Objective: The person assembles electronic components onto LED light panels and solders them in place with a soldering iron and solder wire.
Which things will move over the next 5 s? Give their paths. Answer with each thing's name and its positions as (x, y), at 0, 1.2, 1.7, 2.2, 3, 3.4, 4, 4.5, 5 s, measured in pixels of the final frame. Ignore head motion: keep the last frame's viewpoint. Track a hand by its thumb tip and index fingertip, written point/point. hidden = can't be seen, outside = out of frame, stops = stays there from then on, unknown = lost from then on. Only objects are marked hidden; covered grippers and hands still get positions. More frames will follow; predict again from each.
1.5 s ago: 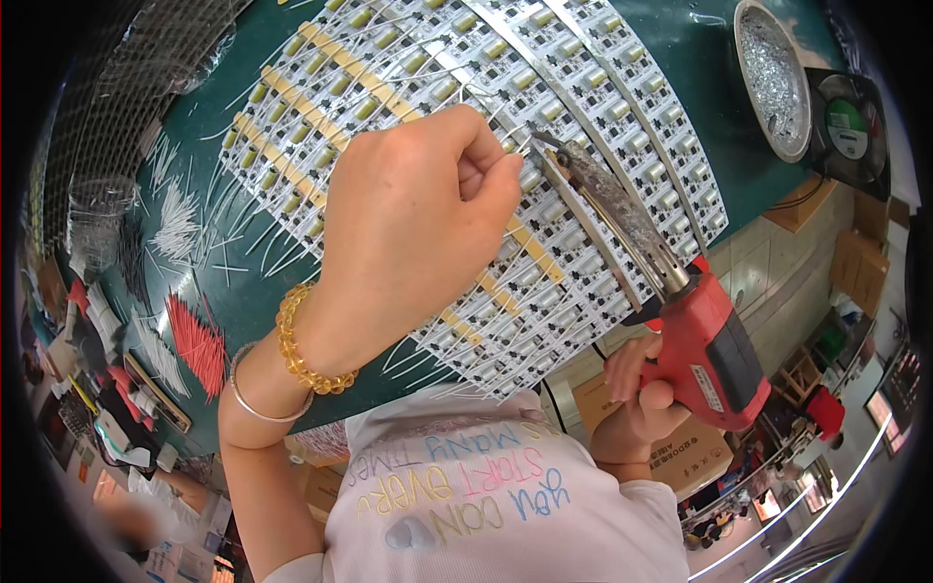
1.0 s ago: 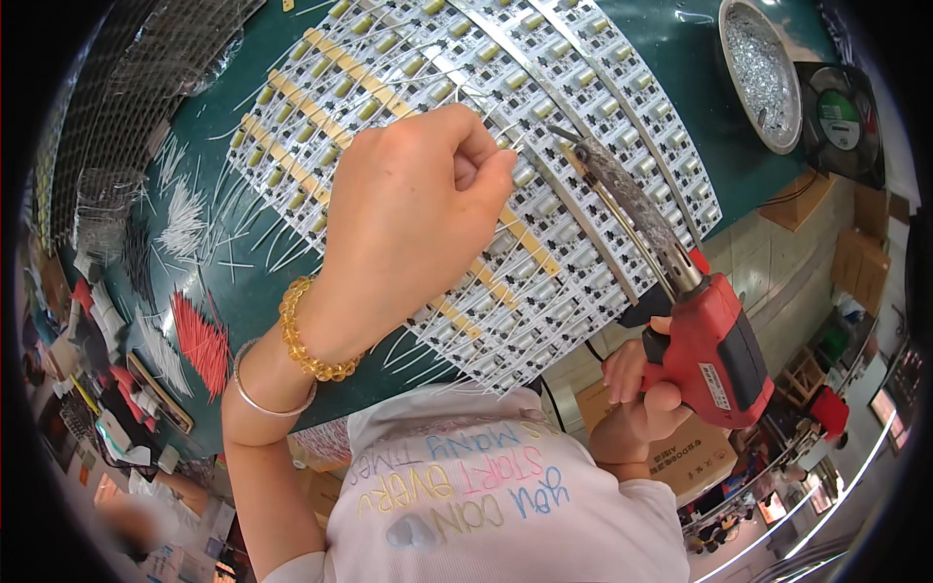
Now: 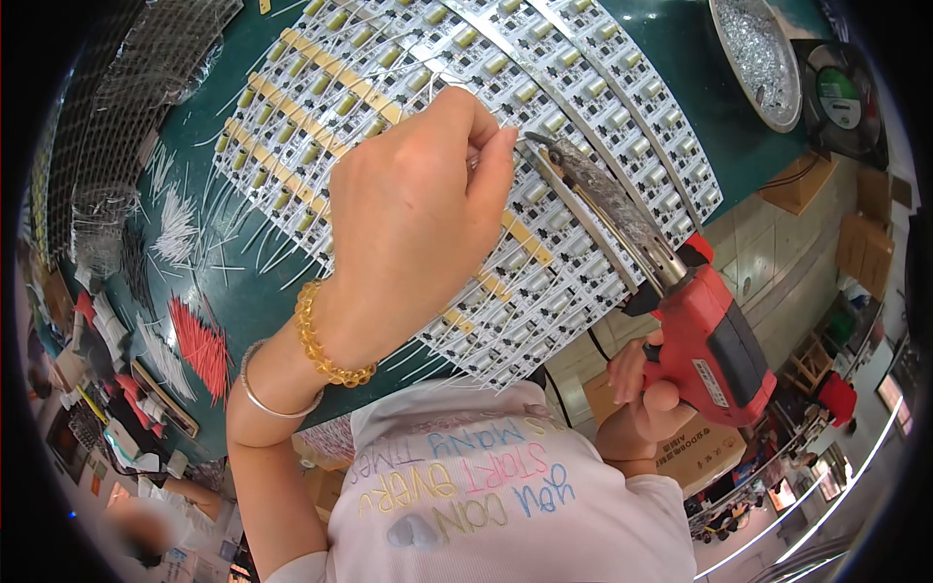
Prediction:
red soldering gun: (700, 312) (710, 319) (703, 324) (687, 330) (739, 305) (739, 297) (738, 308) stops
small bunch of white wires: (515, 134) (521, 135) (533, 154) (534, 157) hidden hidden hidden hidden hidden
left hand: (502, 142)/(480, 151) (507, 151)/(486, 161) (522, 171)/(504, 176) (520, 173)/(497, 185) (218, 169)/(215, 168) (183, 211)/(177, 206) (145, 193)/(139, 194) (169, 144)/(167, 142) (155, 152)/(150, 153)
right hand: (667, 403)/(653, 320) (678, 410)/(663, 312) (675, 415)/(660, 326) (646, 412)/(643, 335) (707, 379)/(692, 297) (703, 369)/(689, 293) (696, 377)/(688, 299) (701, 372)/(692, 305) (707, 365)/(695, 297)

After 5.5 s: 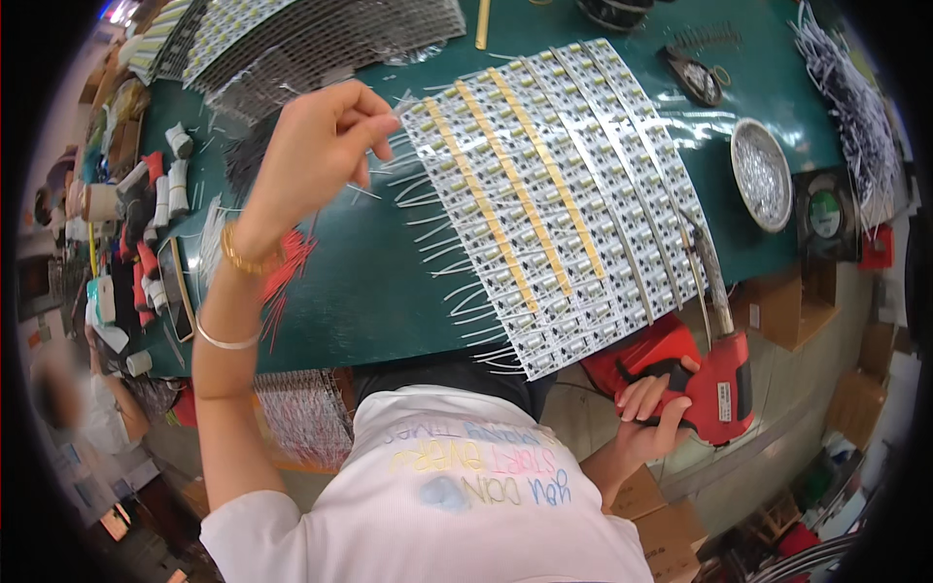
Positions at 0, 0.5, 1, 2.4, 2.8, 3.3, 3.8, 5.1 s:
red soldering gun: (723, 361) (718, 376) (709, 373) (698, 398) (710, 379) (715, 382) (704, 379) (689, 388)
small bunch of white wires: (399, 114) (628, 220) (616, 206) (610, 206) (610, 208) (605, 225) (613, 229) (614, 223)
left hand: (388, 121)/(387, 131) (610, 225)/(601, 224) (605, 214)/(589, 215) (604, 214)/(586, 215) (601, 216)/(583, 215) (594, 233)/(589, 230) (603, 237)/(592, 241) (607, 235)/(591, 238)
right hand: (692, 400)/(687, 354) (676, 424)/(675, 373) (682, 430)/(676, 366) (664, 439)/(655, 397) (671, 432)/(665, 370) (678, 452)/(672, 375) (676, 430)/(668, 367) (638, 433)/(646, 394)

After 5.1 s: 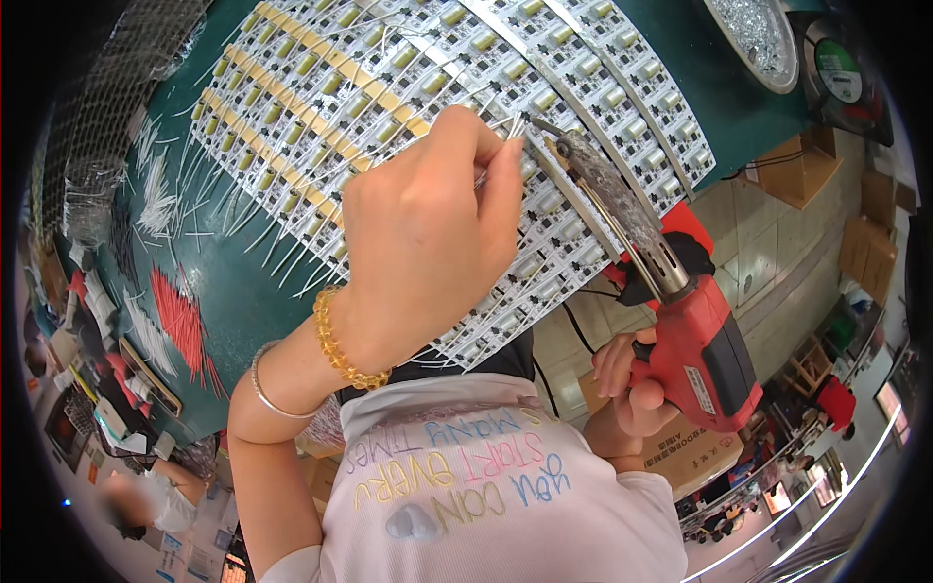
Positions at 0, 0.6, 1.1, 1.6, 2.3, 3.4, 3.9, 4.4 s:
red soldering gun: (691, 318) (694, 322) (718, 336) (693, 334) (705, 341) (722, 345) (731, 341) (718, 345)
small bunch of white wires: (516, 131) (512, 130) (543, 143) (534, 146) (533, 144) (547, 171) (552, 185) (542, 160)
left hand: (512, 153)/(484, 168) (512, 151)/(490, 160) (513, 143)/(503, 142) (521, 160)/(500, 163) (522, 159)/(498, 162) (520, 186)/(518, 187) (519, 200)/(506, 204) (528, 181)/(509, 185)
right hand: (630, 391)/(638, 324) (641, 391)/(646, 312) (673, 424)/(664, 319) (660, 426)/(650, 331) (663, 426)/(660, 328) (679, 426)/(673, 324) (688, 433)/(636, 380) (682, 430)/(678, 314)

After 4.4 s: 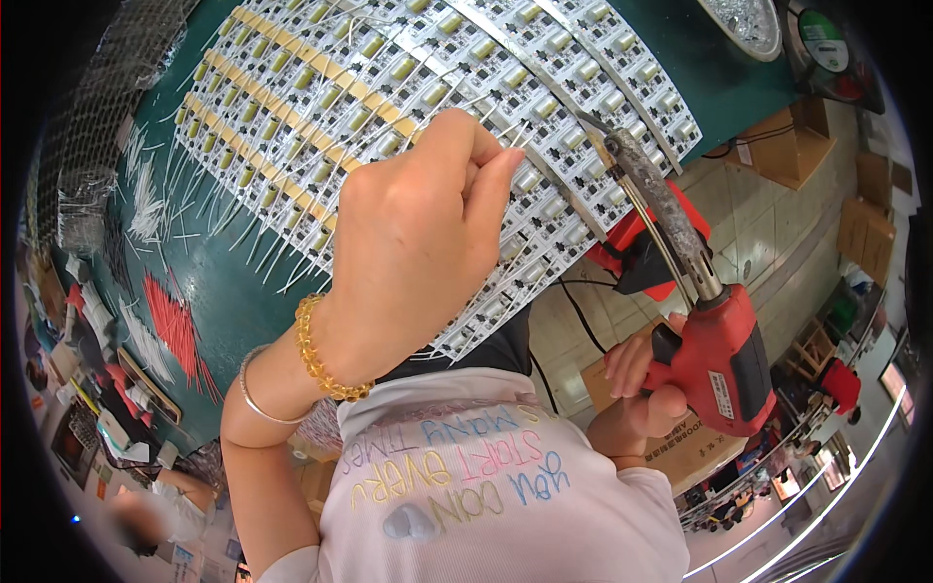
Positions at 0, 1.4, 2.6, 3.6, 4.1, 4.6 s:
red soldering gun: (717, 325) (701, 330) (705, 327) (698, 330) (694, 328) (706, 330)
small bunch of white wires: (518, 140) hidden (511, 135) (534, 158) (531, 156) (539, 156)
right hand: (683, 416)/(673, 295) (677, 392)/(655, 326) (669, 411)/(653, 316) (674, 405)/(650, 334) (663, 423)/(651, 313) (670, 415)/(661, 312)

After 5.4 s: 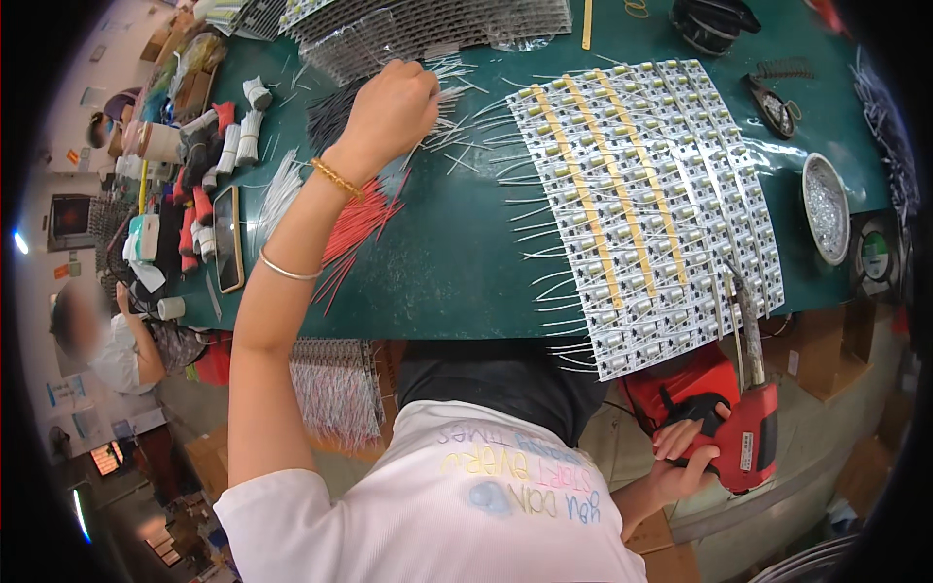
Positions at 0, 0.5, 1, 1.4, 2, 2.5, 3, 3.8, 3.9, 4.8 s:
red soldering gun: (752, 410) (746, 438) (753, 438) (743, 439) (733, 451) (743, 444) (749, 462) (735, 461) (735, 461) (723, 462)
small bunch of white wires: hidden (525, 94) (714, 282) (711, 285) (705, 287) (709, 286) (719, 296) (714, 297) (713, 297) (716, 309)
left hand: (433, 100)/(430, 90) (516, 100)/(507, 98) (708, 283)/(697, 276) (701, 289)/(690, 283) (694, 289)/(683, 286) (696, 288)/(686, 282) (709, 299)/(702, 295) unknown
right hand: (720, 455)/(723, 400) (704, 479)/(717, 423) (718, 482)/(723, 421) (718, 484)/(712, 431) (687, 490)/(696, 444) (705, 485)/(710, 427) (712, 505)/(725, 437) (689, 501)/(698, 454) (689, 501)/(702, 452) (677, 500)/(691, 459)

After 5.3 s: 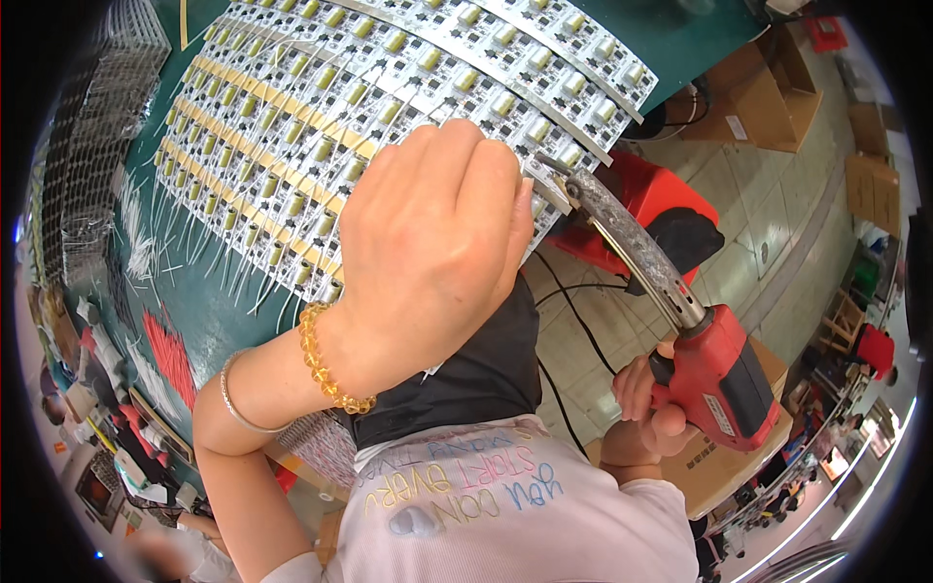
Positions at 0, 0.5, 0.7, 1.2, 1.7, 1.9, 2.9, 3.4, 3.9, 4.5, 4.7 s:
red soldering gun: (709, 343) (697, 336) (707, 341) (735, 334) (739, 292) (741, 315) (732, 339) (720, 339) (709, 277) (728, 262) (722, 246)
small bunch of white wires: hidden hidden hidden hidden hidden (139, 187) (535, 201) (533, 174) (554, 207) (600, 317) (599, 315)
left hand: (506, 200)/(490, 199) (503, 197)/(488, 200) (506, 198)/(487, 202) (511, 182)/(484, 192) (140, 219)/(136, 213) (141, 206)/(139, 205) (505, 212)/(481, 215) (510, 185)/(491, 192) (537, 207)/(510, 209) (585, 332)/(574, 317) (587, 330)/(567, 325)
right hand: (680, 434)/(662, 335) (668, 428)/(650, 348) (680, 432)/(659, 343) (692, 426)/(679, 319) (712, 361)/(692, 294) (702, 385)/(687, 313) (693, 409)/(681, 332) (682, 430)/(678, 316) (637, 330)/(675, 271) (621, 310)/(628, 292) (602, 300)/(668, 239)

